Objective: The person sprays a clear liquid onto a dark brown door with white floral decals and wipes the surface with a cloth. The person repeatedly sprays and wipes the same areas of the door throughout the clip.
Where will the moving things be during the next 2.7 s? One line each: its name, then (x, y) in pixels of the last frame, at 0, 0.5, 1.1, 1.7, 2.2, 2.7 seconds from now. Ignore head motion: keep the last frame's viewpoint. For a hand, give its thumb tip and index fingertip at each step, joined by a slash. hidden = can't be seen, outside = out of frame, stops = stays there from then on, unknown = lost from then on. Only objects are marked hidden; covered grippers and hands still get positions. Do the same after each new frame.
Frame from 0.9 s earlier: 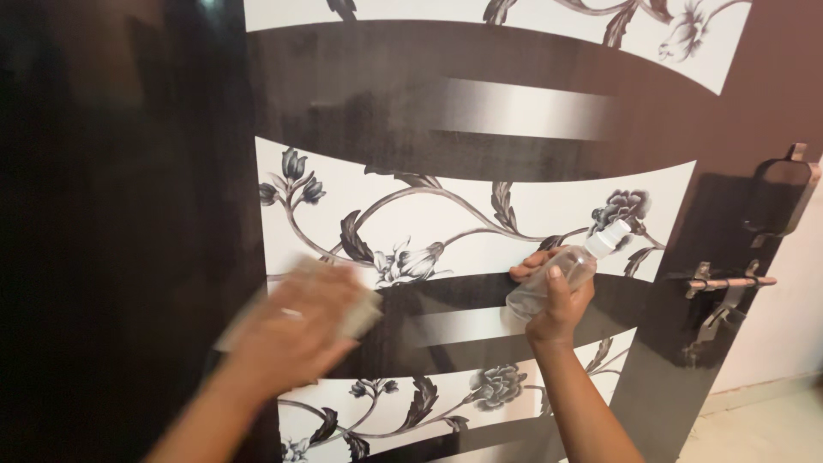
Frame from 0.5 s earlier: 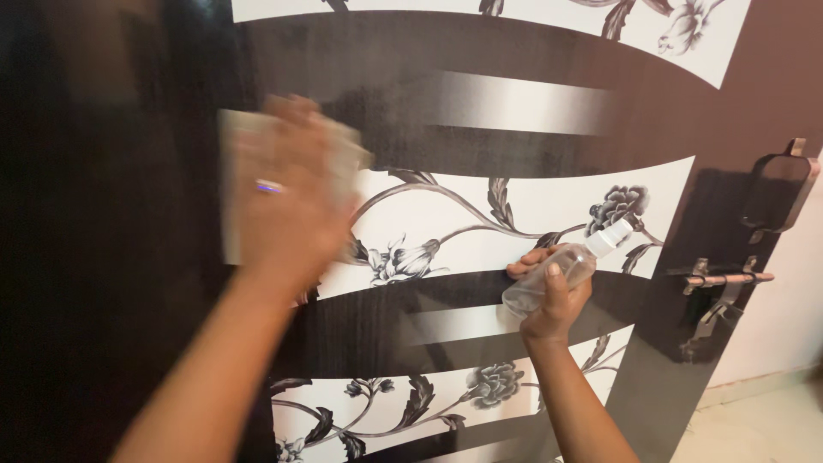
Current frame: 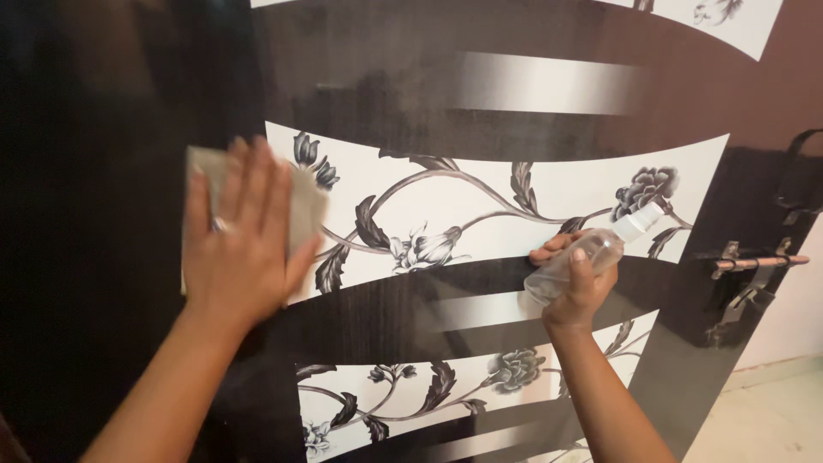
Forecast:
folded beige cloth: (251, 225) (330, 285) (283, 143) (336, 319) (310, 249) (271, 191)
left hand: (322, 235)/(284, 166) (385, 286)/(357, 230) (369, 138)/(300, 63) (384, 357)/(396, 300) (379, 254)/(336, 184) (329, 213)/(316, 147)

